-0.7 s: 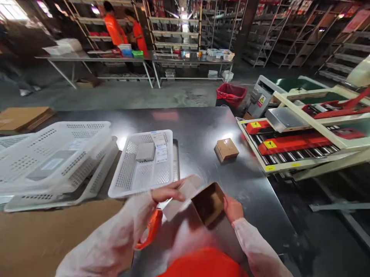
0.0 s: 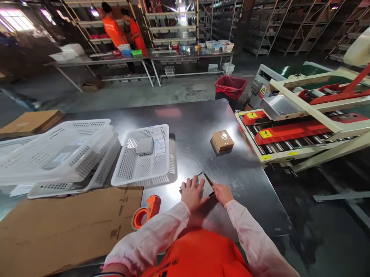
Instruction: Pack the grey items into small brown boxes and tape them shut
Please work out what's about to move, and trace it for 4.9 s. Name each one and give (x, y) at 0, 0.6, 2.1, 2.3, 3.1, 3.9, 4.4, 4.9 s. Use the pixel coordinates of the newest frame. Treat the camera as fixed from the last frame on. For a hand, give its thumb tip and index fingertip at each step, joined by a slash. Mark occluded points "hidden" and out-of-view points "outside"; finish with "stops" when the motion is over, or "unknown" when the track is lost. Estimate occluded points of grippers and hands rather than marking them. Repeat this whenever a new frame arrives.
small brown cardboard box: (207, 189) (194, 187) (191, 196) (188, 207) (188, 213) (181, 232) (180, 225) (179, 219)
flat grey item: (202, 185) (194, 193) hidden hidden hidden hidden hidden hidden
orange tape dispenser: (146, 213) (146, 213) (139, 208) (145, 216) (184, 238) outside outside (169, 242)
left hand: (208, 197)/(203, 180) (192, 197)/(188, 197) (155, 206)/(145, 198) (154, 215)/(149, 204) (192, 250)/(185, 230) outside outside/(175, 264) (182, 246)/(178, 230)

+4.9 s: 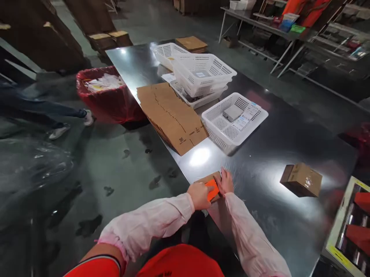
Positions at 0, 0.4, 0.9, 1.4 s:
small brown cardboard box: (210, 185) (203, 188) (194, 197) (216, 204)
orange tape dispenser: (210, 190) (205, 192) (178, 203) (202, 203)
left hand: (210, 202)/(212, 190) (204, 203)/(208, 190) (174, 213)/(181, 200) (196, 217)/(204, 203)
right hand: (215, 177)/(217, 170) (216, 197)/(204, 175) (206, 203)/(196, 180) (231, 208)/(234, 185)

